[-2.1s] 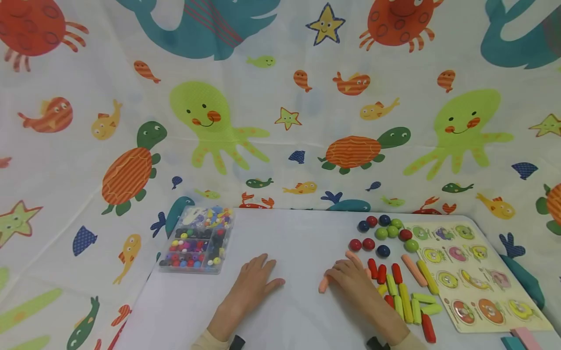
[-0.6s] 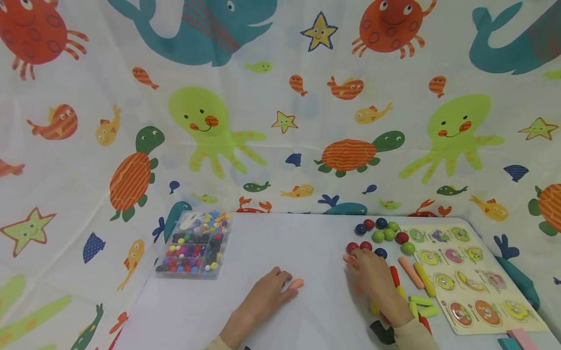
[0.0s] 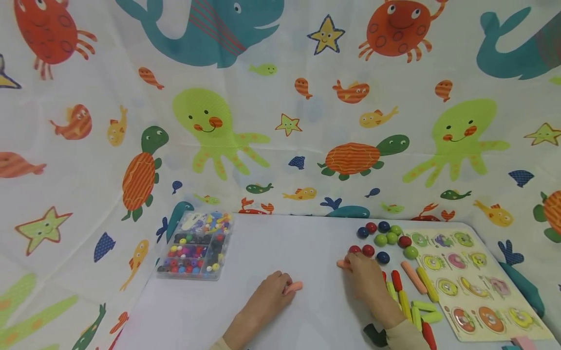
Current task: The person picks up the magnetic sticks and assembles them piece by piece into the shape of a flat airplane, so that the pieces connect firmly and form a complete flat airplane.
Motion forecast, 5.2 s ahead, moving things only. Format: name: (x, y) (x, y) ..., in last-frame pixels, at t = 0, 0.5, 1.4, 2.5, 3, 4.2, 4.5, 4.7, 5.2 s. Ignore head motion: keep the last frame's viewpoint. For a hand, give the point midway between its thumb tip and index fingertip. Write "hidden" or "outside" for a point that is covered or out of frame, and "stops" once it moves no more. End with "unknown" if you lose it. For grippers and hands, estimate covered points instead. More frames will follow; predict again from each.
pink curved magnetic stick: (294, 287) (288, 286) (284, 307) (268, 303) stops
pink curved magnetic stick: (344, 263) (311, 276) (290, 287) (278, 276) stops
short red magnetic stick: (372, 275) (372, 275) (372, 275) (373, 271) (370, 271) (334, 262) (311, 271) (302, 273) (295, 274)
left hand: (289, 293) (284, 290) (286, 288) (268, 283) stops
right hand: (341, 271) (308, 279) (291, 285) (364, 268) (365, 275) (328, 266) (304, 274) (295, 275) (288, 277)

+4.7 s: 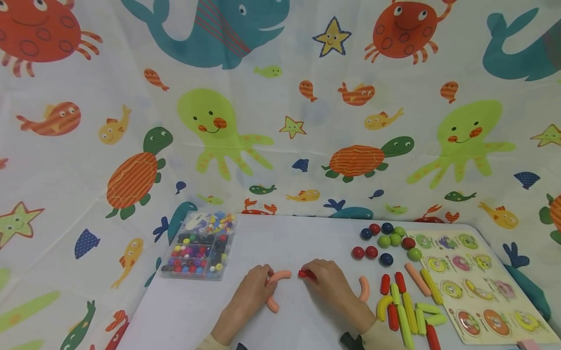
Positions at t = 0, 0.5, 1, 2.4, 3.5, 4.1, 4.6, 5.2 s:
short red magnetic stick: (385, 284) (385, 284) (385, 284) (385, 283) (379, 276) (371, 272) (325, 291) (301, 302)
left hand: (269, 285) (269, 283) (270, 282) (273, 297) (272, 300) (277, 304) stops
right hand: (298, 276) (292, 278) (291, 278) (376, 279) (375, 280) (364, 279) (319, 294) (295, 307)

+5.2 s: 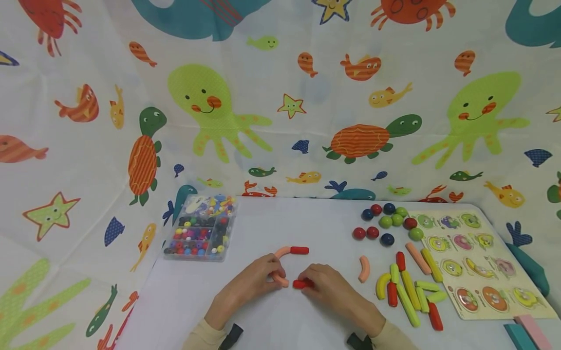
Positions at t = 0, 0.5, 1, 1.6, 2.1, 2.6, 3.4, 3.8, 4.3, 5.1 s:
dark blue magnetic ball: (387, 240) (387, 240) (387, 240) (387, 240) (387, 239) (387, 239) (364, 238) (327, 249) (315, 251) (313, 252)
left hand: (280, 285) (280, 285) (279, 286) (276, 269) (271, 255) stops
right hand: (296, 288) (292, 290) (294, 289) (348, 250) (383, 236) (381, 238) (358, 239) (321, 250) (309, 253) (307, 253)

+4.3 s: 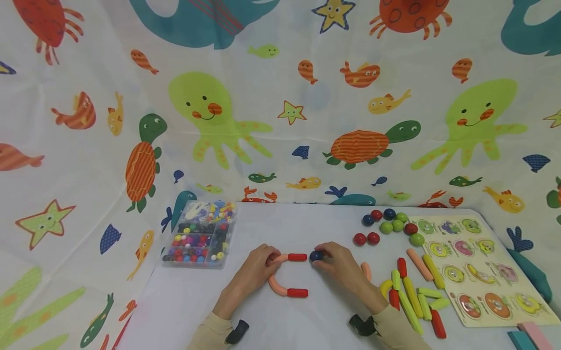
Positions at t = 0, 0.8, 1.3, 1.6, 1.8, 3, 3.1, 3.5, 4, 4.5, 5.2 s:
short red magnetic stick: (298, 293) (298, 293) (298, 293) (298, 293) (298, 293) (295, 289) (295, 288) (294, 286) (294, 285) (294, 286) (286, 287)
dark blue magnetic ball: (316, 257) (314, 258) (313, 258) (313, 258) (313, 258) (310, 254) (309, 253) (308, 252) (307, 252) (307, 252) (303, 254)
red magnetic ball: (373, 238) (373, 238) (373, 238) (373, 238) (373, 239) (371, 236) (365, 238) (328, 268) (312, 284) (310, 286) (303, 288)
left hand: (276, 262) (275, 262) (283, 270) (288, 279) (291, 285) (291, 294) (290, 293) (289, 290) (288, 288) (287, 278) (263, 262)
right hand: (309, 259) (308, 259) (339, 242) (365, 229) (370, 230) (367, 236) (360, 240) (324, 268) (306, 285) (304, 287) (297, 289)

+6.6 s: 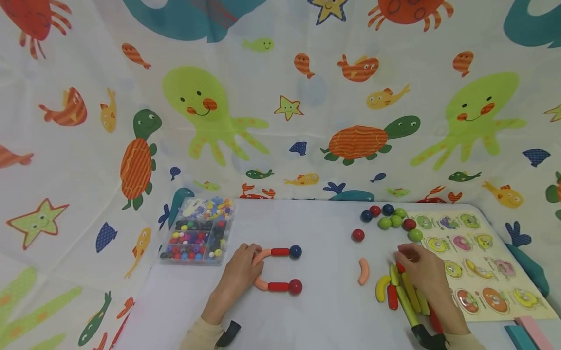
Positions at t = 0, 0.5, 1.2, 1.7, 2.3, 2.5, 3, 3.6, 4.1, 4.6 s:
short red magnetic stick: (401, 266) (399, 260) (394, 242) (360, 232) (311, 228) (304, 229) (298, 235) (297, 238) stops
left hand: (257, 260) (259, 259) (263, 257) (264, 256) (267, 255) (267, 255) (267, 256) stops
right hand: (393, 253) (397, 261) (389, 242) (357, 229) (307, 225) (300, 226) (294, 232) (293, 236) (295, 238) (323, 226)

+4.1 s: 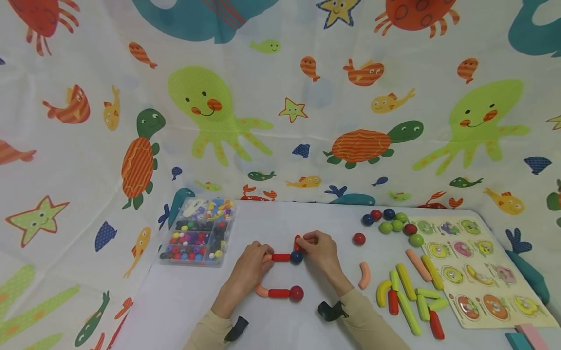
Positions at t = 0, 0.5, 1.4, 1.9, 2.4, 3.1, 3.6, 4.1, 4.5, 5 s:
red magnetic ball: (359, 239) (359, 239) (359, 239) (356, 235) (340, 231) (315, 227) (305, 227) (298, 229) stops
left hand: (268, 262) (268, 262) (273, 259) (278, 258) (290, 249) stops
right hand: (296, 240) (325, 229) (355, 238) (352, 235) (337, 230) (311, 227) (301, 226) (294, 228) (294, 229) (314, 227)

